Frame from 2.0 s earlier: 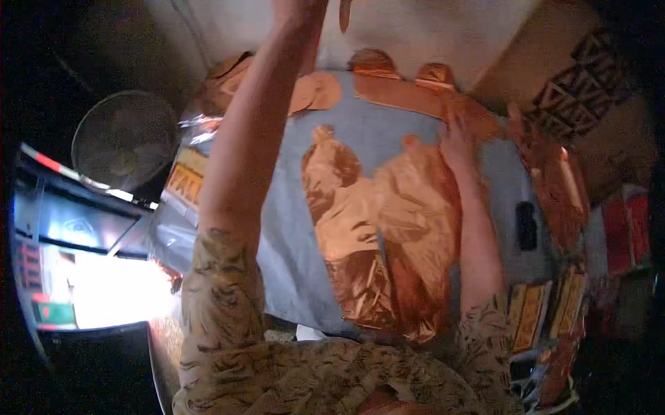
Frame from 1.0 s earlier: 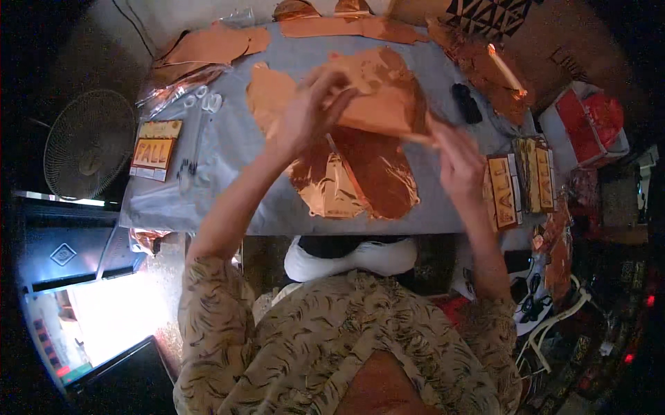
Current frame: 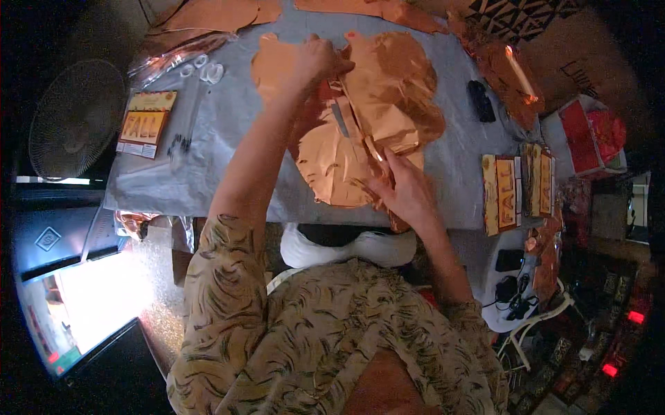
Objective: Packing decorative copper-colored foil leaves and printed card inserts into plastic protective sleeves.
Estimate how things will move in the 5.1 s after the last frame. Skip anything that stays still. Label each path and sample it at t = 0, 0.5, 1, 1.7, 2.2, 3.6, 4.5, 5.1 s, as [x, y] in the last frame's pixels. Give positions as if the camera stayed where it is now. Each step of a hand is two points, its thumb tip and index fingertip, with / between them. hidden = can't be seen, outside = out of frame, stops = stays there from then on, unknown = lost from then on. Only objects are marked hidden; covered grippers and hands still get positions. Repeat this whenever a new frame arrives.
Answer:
copper foil leaf balloon: [390, 104] [386, 109] [355, 108] [355, 115] [363, 111] [365, 103] stops
left hand: [346, 62]/[327, 58] [356, 82]/[342, 82] [316, 84]/[306, 77] [322, 143]/[311, 121] [314, 118]/[309, 106] [316, 98]/[310, 76] [331, 44]/[326, 38] [327, 51]/[322, 49]
right hand: [373, 175]/[388, 150] [388, 166]/[387, 147] [362, 178]/[360, 150] [358, 172]/[359, 144] [356, 137]/[359, 108] [354, 136]/[356, 108] [353, 134]/[355, 106] [353, 138]/[345, 113]

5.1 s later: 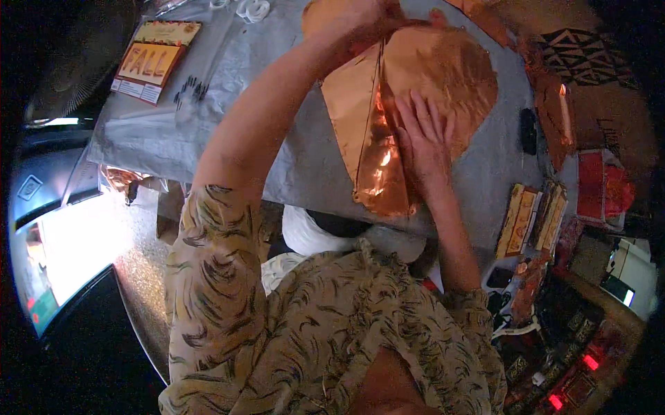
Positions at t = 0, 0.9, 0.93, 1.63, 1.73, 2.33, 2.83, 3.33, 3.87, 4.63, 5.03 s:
copper foil leaf balloon: [426, 99] [422, 103] [422, 103] [422, 99] [424, 101] [462, 105] stops
copper foil letter A balloon: [350, 104] [350, 104] [350, 104] [350, 104] [350, 104] [350, 104] [359, 67] [409, 81] [405, 85] [399, 111] [399, 118]
left hand: [403, 23]/[396, 19] [400, 19]/[391, 19] [400, 19]/[391, 18] [401, 15]/[388, 6] [404, 19]/[391, 10] [357, 6]/outside [334, 54]/[334, 54] [386, 75]/[405, 64] [386, 85]/[402, 60] [394, 85]/[408, 58] [397, 109]/[414, 60]
right hand: [403, 127]/[404, 99] [388, 155]/[384, 125] [389, 154]/[385, 124] [388, 149]/[385, 118] [390, 149]/[387, 119] [382, 153]/[377, 120] [381, 151]/[379, 118] [380, 151]/[385, 136] [382, 150]/[381, 127] [370, 184]/[372, 160] [366, 207]/[359, 180]

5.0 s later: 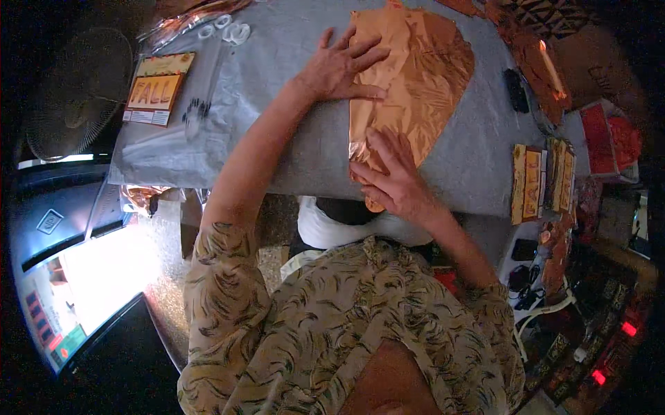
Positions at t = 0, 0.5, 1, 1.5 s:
left hand: [380, 96]/[385, 49] [379, 104]/[386, 51] [380, 108]/[388, 50] [371, 154]/[384, 104]
right hand: [368, 190]/[356, 165] [371, 186]/[357, 166] [393, 59]/[393, 37] [390, 58]/[391, 37]

